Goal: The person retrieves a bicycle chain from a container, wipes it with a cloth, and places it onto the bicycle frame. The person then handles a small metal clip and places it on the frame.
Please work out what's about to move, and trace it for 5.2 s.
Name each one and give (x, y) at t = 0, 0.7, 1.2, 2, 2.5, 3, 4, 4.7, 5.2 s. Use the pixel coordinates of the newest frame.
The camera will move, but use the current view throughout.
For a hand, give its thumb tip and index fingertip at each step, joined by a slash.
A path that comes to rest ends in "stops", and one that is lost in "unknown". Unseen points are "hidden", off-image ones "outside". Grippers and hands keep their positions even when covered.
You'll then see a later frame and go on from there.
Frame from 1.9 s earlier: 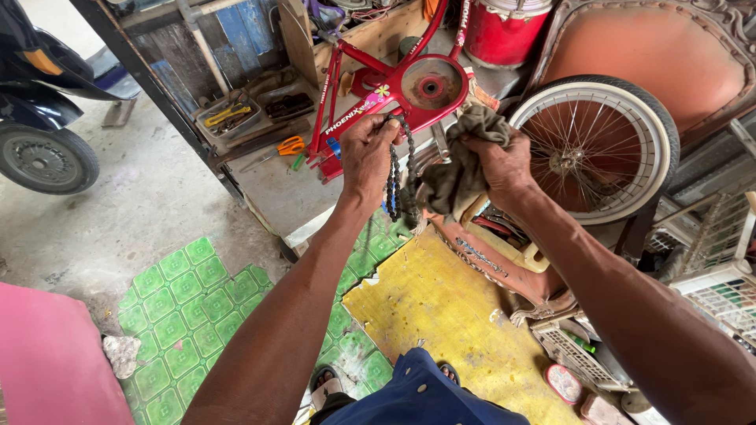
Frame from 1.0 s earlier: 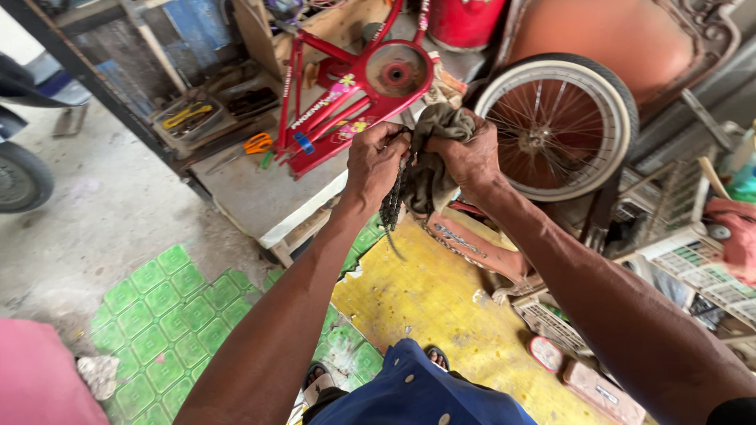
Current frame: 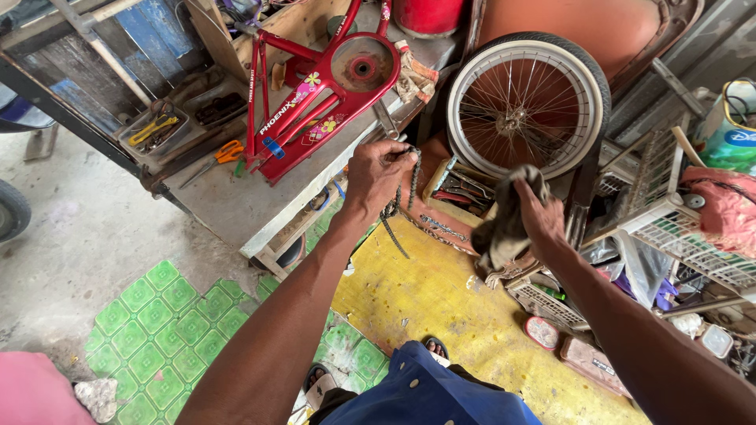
bicycle chain: (399, 198) (410, 182) (411, 172) (400, 163) (381, 146) (357, 137) (331, 39) (342, 59) (337, 58)
dirty olive-grey rag: (508, 218) (597, 240) (560, 243) (556, 242) (556, 242) (556, 242) (556, 242) hidden hidden
left hand: (414, 157)/(410, 150) (417, 150)/(414, 147) (417, 135)/(414, 131) (406, 117)/(403, 115) (386, 105)/(383, 102) (360, 95)/(361, 94) (264, 74)/(260, 67) (286, 34)/(283, 30) (283, 15)/(277, 9)
right hand: (517, 180)/(539, 197) (578, 211)/(614, 216) (555, 218)/(571, 208) (442, 125)/(440, 124) (465, 151)/(461, 142) (372, 104)/(370, 104) outside (400, 11)/(396, 15) (402, 31)/(401, 36)

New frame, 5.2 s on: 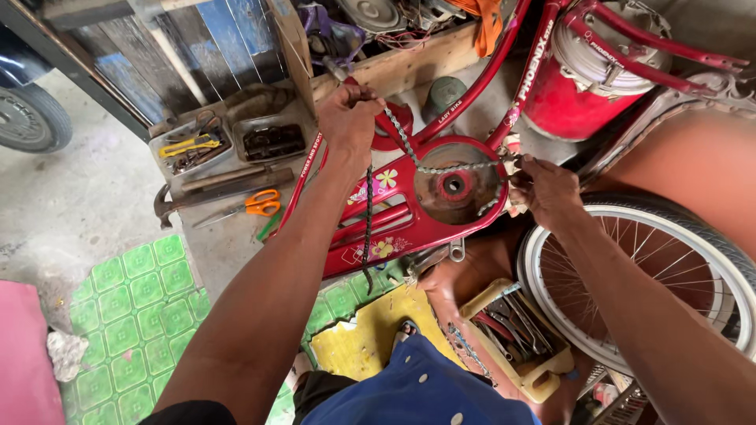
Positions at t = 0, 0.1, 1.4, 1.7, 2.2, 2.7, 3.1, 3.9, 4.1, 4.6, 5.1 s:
bicycle chain: (428, 169) (432, 167) (455, 165) (459, 171) (462, 200) (467, 186) (474, 163) (496, 178) (496, 177) (493, 181) (478, 181)
left hand: (379, 103)/(374, 95) (382, 98)/(376, 91) (427, 122)/(423, 136) (411, 194)/(406, 202) (429, 167)/(420, 173) (423, 158)/(418, 167) (405, 173)/(403, 174) (430, 184)/(428, 171) (432, 182)/(425, 168) (423, 180)/(426, 163) (396, 186)/(390, 170)
right hand: (526, 159)/(520, 161) (526, 160)/(522, 164) (460, 74)/(458, 74) (519, 73)/(517, 79) (482, 140)/(487, 113) (450, 145)/(450, 138) (502, 119)/(509, 120) (532, 112)/(537, 117) (529, 113)/(535, 119) (519, 122)/(525, 129) (500, 119)/(507, 127)

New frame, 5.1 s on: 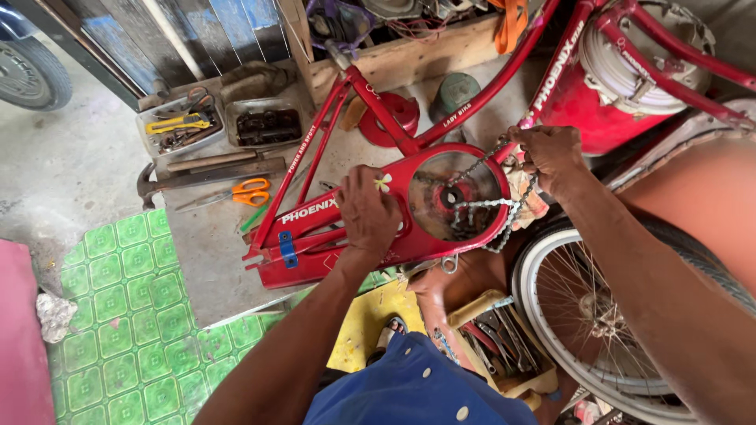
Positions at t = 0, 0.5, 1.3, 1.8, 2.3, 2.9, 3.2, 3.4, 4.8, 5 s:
bicycle chain: (478, 195) (483, 203) (471, 208) (472, 219) (465, 218) (463, 218) (463, 220) (464, 220) (457, 229) (452, 233)
left hand: (387, 194)/(382, 177) (427, 187)/(424, 176) (431, 191)/(429, 172) (432, 188)/(432, 167) (420, 191)/(423, 168) (424, 189)/(426, 172) (415, 192)/(420, 173) (423, 189)/(426, 171) (243, 228)/(257, 234) (246, 232)/(258, 233)
right hand: (510, 131)/(517, 140) (506, 127)/(512, 136) (481, 147)/(487, 155) (456, 154)/(470, 160) (452, 174)/(456, 182) (438, 175)/(441, 177) (448, 185)/(453, 184) (442, 181)/(445, 183) (420, 182)/(427, 179) (431, 174)/(426, 176)

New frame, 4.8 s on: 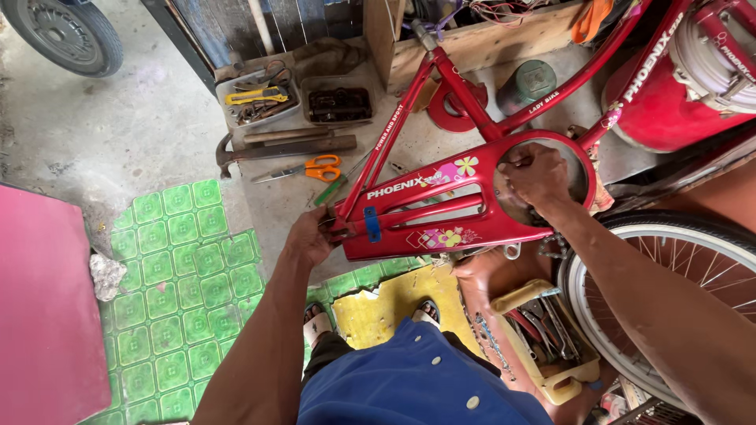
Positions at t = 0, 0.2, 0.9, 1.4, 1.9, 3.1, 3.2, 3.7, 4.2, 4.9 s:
bicycle chain: (537, 216) (535, 219) (539, 227) (544, 237) (544, 233) (543, 228) (544, 226) (546, 212) (545, 207) (546, 183)
left hand: (322, 202)/(335, 209) (325, 206)/(337, 208) (322, 204)/(340, 205) (325, 193)/(344, 201) (334, 195)/(346, 203) (328, 197)/(344, 195) (328, 198)/(342, 195) (329, 197)/(336, 198) (329, 196)/(332, 197) (346, 189)/(323, 189)
right hand: (504, 167)/(510, 165) (520, 160)/(512, 162) (512, 174)/(515, 171) (513, 167)/(509, 159) (517, 164)/(516, 155) (507, 172)/(506, 164) (512, 174)/(509, 162) (585, 207)/(586, 213) (560, 224)/(563, 221) (576, 156)/(568, 148)

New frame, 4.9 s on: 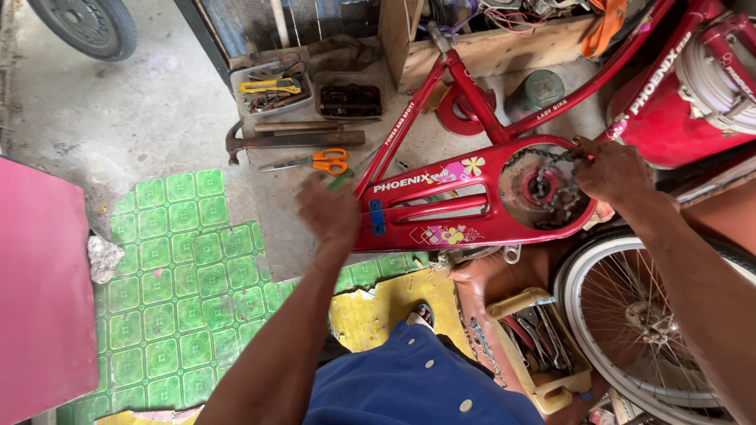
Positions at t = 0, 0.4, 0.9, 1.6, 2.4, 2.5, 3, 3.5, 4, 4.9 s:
bicycle chain: (549, 189) (549, 188) (552, 198) (562, 203) (556, 182) (560, 177) (560, 189) (549, 193) (569, 178) (561, 187)
left hand: (353, 181)/(330, 179) (505, 187)/(502, 166) (521, 186)/(520, 158) (553, 186)/(559, 162) (537, 163)/(530, 160) (556, 155)/(547, 154) (575, 129)/(570, 136) (510, 160)/(505, 163) (500, 178)/(497, 179) (487, 186)/(479, 187)
right hand: (581, 163)/(573, 155) (591, 162)/(580, 154) (606, 175)/(596, 170) (569, 181)/(559, 169) (646, 121)/(645, 122) (646, 127)/(644, 125) (590, 139)/(588, 113) (584, 132)/(580, 130) (528, 183)/(523, 164) (510, 201)/(516, 185)

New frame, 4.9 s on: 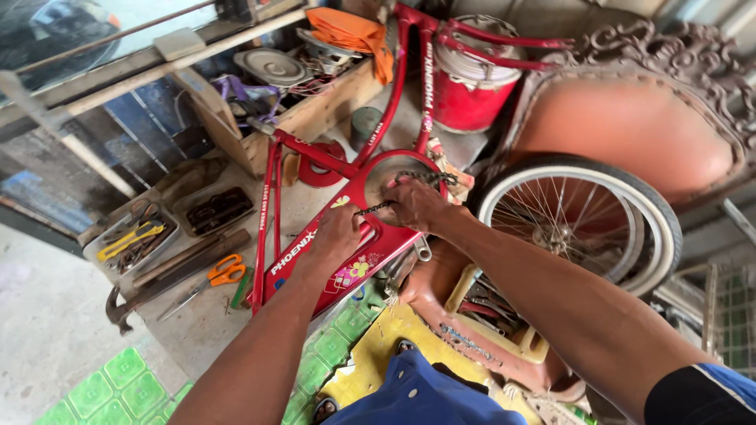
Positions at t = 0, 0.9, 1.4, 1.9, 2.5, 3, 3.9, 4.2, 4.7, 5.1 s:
left hand: (359, 214)/(355, 218) (386, 232)/(366, 224) (556, 326)/(527, 299) outside outside outside outside outside outside outside
right hand: (385, 214)/(383, 200) (456, 241)/(462, 239) (682, 350)/(690, 343) outside outside outside outside outside outside outside

